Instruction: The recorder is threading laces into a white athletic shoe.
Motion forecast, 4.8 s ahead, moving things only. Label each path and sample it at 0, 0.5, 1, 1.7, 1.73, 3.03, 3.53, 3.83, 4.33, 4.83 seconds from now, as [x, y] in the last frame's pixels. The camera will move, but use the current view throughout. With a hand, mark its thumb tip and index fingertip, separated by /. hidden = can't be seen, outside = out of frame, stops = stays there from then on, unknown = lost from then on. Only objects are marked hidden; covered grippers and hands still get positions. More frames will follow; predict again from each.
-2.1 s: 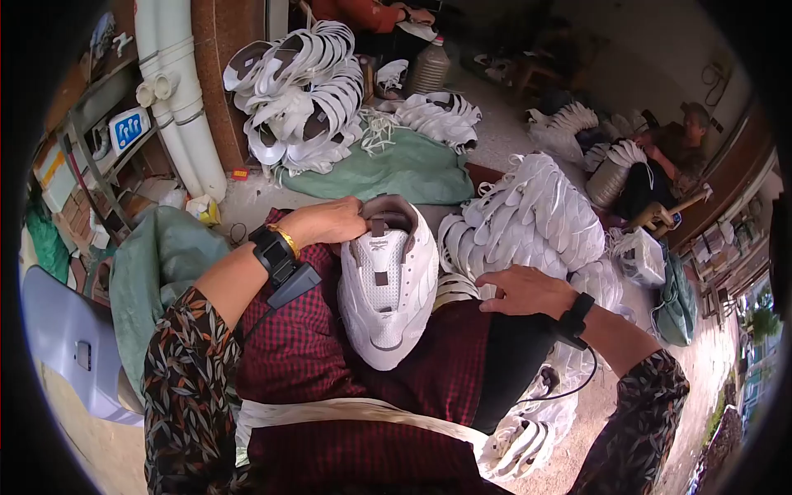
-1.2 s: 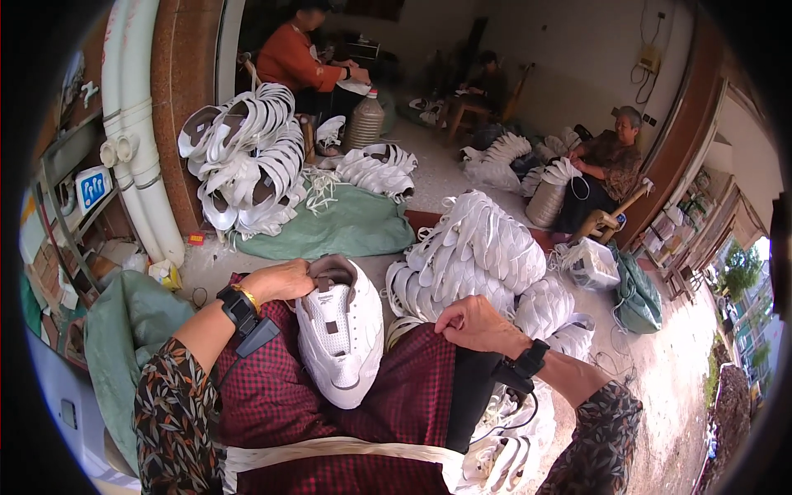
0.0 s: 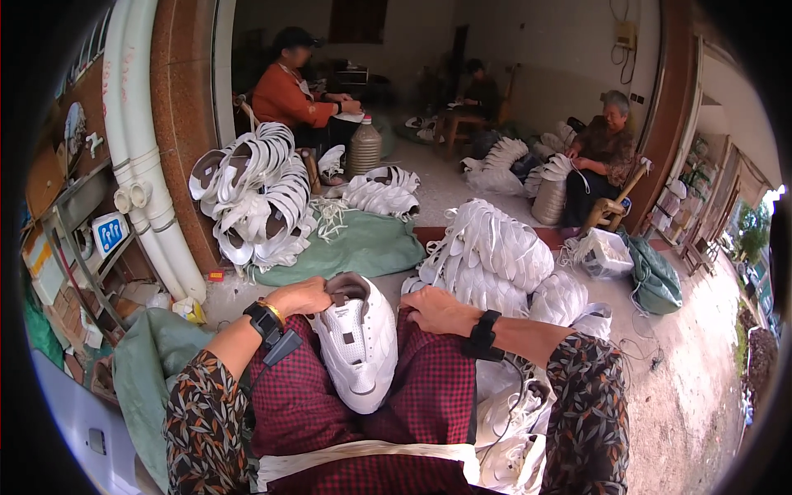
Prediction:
white athletic shoe upper: [355, 342] [359, 341] [361, 340] [361, 340] [358, 339] [339, 356] [339, 356] [339, 356] [339, 356] [354, 342]
flat white shoelace: hidden hidden hidden hidden hidden [354, 305] [333, 270] [403, 380] [379, 395] [400, 365]
left hand: [347, 300]/[321, 301] [347, 298]/[327, 298] [352, 294]/[333, 297] [349, 289]/[345, 266] [346, 287]/[342, 265] [224, 315]/[234, 356] [132, 284]/[150, 349] [380, 386]/[378, 387] [369, 395]/[361, 399] [360, 363]/[359, 354]
right hand: [414, 319]/[409, 309] [455, 294]/[462, 289] [445, 297]/[452, 294] [384, 299]/[392, 298] [381, 297]/[390, 296] [482, 313]/[477, 329] [505, 294]/[506, 299] [481, 286]/[476, 272] [384, 396]/[383, 396] [386, 373]/[387, 367]

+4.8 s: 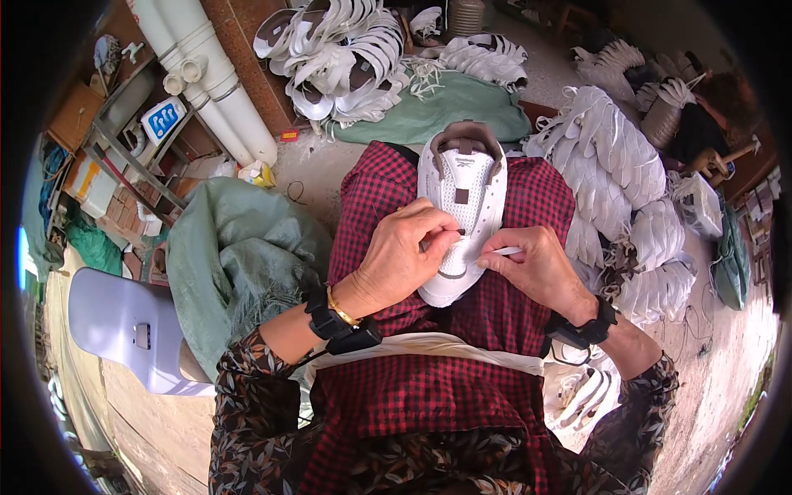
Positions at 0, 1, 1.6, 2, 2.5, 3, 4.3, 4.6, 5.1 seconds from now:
flat white shoelace: [501, 251] [505, 232] [492, 230] [497, 233] [486, 234] [338, 215] [450, 243] [451, 258] [417, 240]
left hand: [453, 240]/[455, 228] [451, 225]/[451, 218] [447, 229]/[453, 218] [440, 233]/[451, 217] [446, 235]/[449, 224] [139, 216]/[140, 218] [136, 239]/[136, 234] [93, 268]/[91, 260] [142, 190]/[142, 176]
right hand: [482, 257]/[484, 250] [478, 231]/[485, 232] [471, 234]/[476, 230] [478, 232]/[482, 224] [473, 236]/[470, 224] [477, 246]/[476, 217] [702, 258]/[700, 256] [731, 281]/[729, 278] [600, 203]/[599, 195]

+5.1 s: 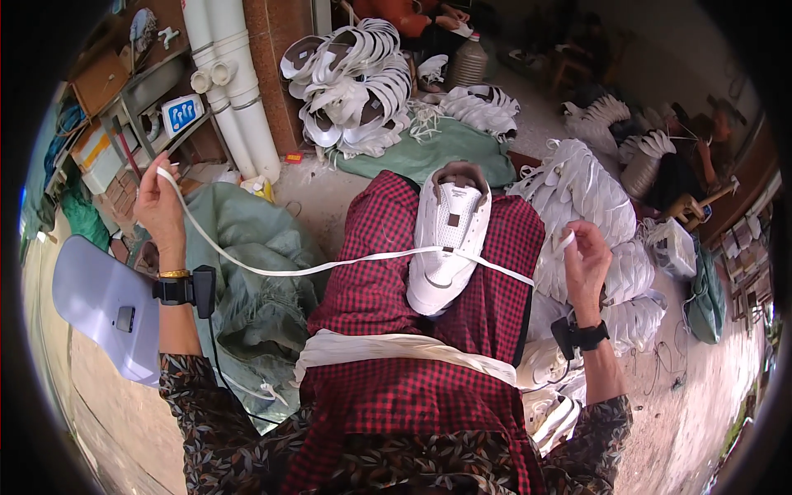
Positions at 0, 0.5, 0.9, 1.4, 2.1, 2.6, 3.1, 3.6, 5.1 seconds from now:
white athletic shoe upper: [448, 236] [448, 236] [449, 235] [450, 237] [444, 235] [449, 253] [429, 251] [449, 253] [423, 253]
flat white shoelace: [415, 251] [440, 252] [442, 253] [444, 253] [442, 250] [478, 238] [446, 234] [463, 264] hidden
left hand: [165, 169]/[166, 156] [422, 242]/[429, 239] [423, 246]/[426, 238] [422, 248]/[426, 240] [420, 247]/[430, 231] [461, 225]/[466, 210] [391, 148]/[390, 159] [429, 249]/[432, 243] [421, 243]/[420, 223]
right hand: [570, 235]/[569, 229] [476, 249]/[481, 250] [475, 248]/[481, 251] [476, 250]/[481, 252] [470, 246]/[478, 245] [484, 233]/[471, 217] [457, 239]/[445, 230] [482, 267]/[478, 257] [441, 258]/[449, 240]

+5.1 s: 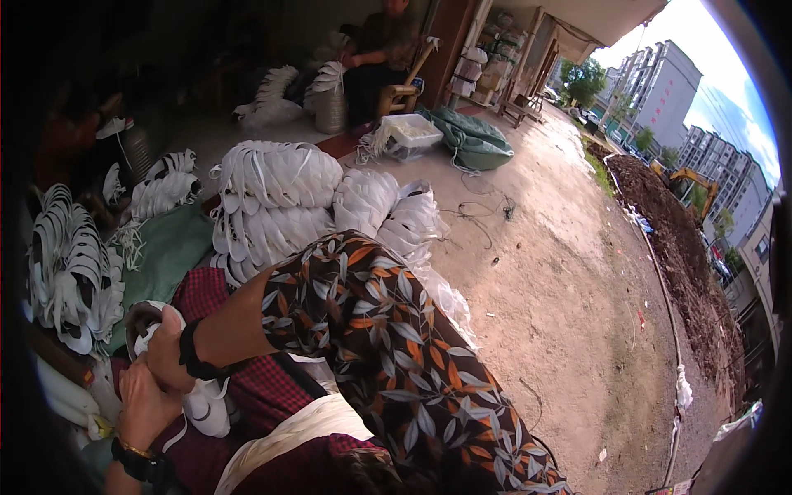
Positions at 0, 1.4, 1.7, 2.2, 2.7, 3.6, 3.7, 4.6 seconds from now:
white athletic shoe upper: [188, 381] [182, 368] [177, 378] [173, 367] [173, 371] [170, 383] stops
flat white shoelace: hidden [194, 381] [197, 380] [211, 376] [202, 380] [158, 403] [177, 370] [160, 402]
left hand: [175, 380]/[161, 367] [144, 330]/[154, 336] [164, 350]/[171, 337] [187, 357]/[177, 344] [176, 356]/[179, 356] unknown
right hand: [206, 365]/[198, 345] [174, 332]/[177, 338] [175, 332]/[172, 337] [175, 329]/[174, 336] [176, 335]/[172, 336] [183, 352]/[179, 355] [202, 355]/[195, 351] [212, 347]/[207, 349]

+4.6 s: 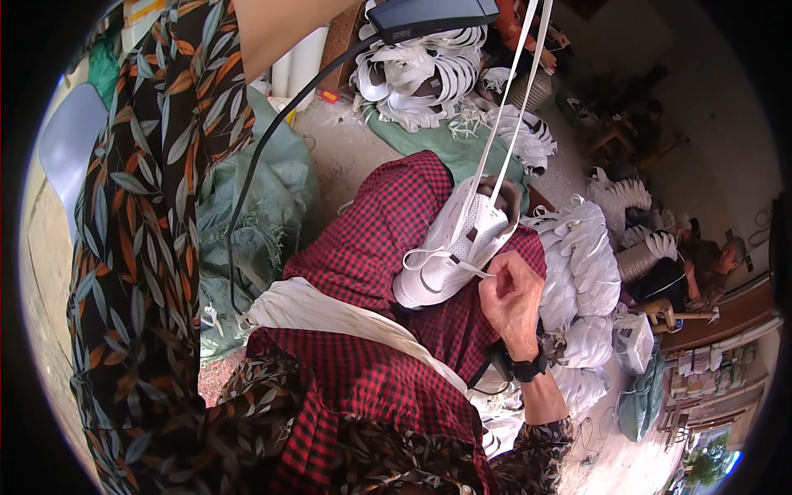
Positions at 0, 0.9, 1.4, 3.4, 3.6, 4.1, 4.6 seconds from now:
flat white shoelace: [453, 245] [470, 236] [449, 257] [493, 218] [514, 226] [494, 175] [468, 249]
left hand: outside outside [415, 253]/[402, 246] [439, 251]/[442, 239] [434, 252]/[446, 240] [443, 279]/[438, 271] [335, 66]/[353, 73]
right hand: [491, 279]/[491, 275] [498, 179]/[483, 202] [486, 179]/[475, 204] [657, 251]/[570, 293] [707, 223]/[630, 248] [705, 188]/[661, 236] [672, 278]/[661, 268]

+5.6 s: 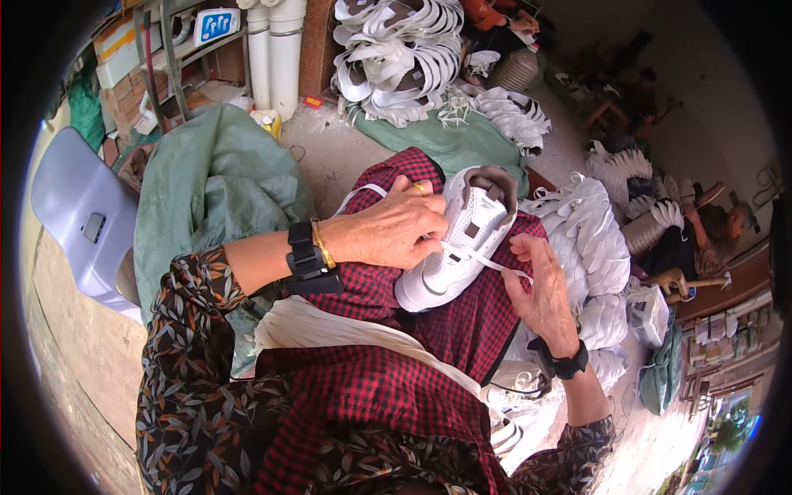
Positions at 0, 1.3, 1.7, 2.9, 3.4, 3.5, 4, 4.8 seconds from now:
flat white shoelace: [464, 251] [459, 251] [480, 258] [455, 250] stops
left hand: [434, 247]/[423, 239] [335, 158]/[334, 151] [148, 69]/[151, 61] [428, 231]/[436, 225] [422, 237]/[427, 230] [422, 236]/[427, 230] [428, 234]/[430, 226] [431, 220]/[436, 224]
right hand: [507, 269]/[519, 244] [586, 298]/[586, 296] [671, 345]/[673, 344] [480, 257]/[488, 258] [477, 266]/[488, 261] [474, 264]/[484, 258] [471, 254]/[478, 245] [491, 262]/[486, 259]

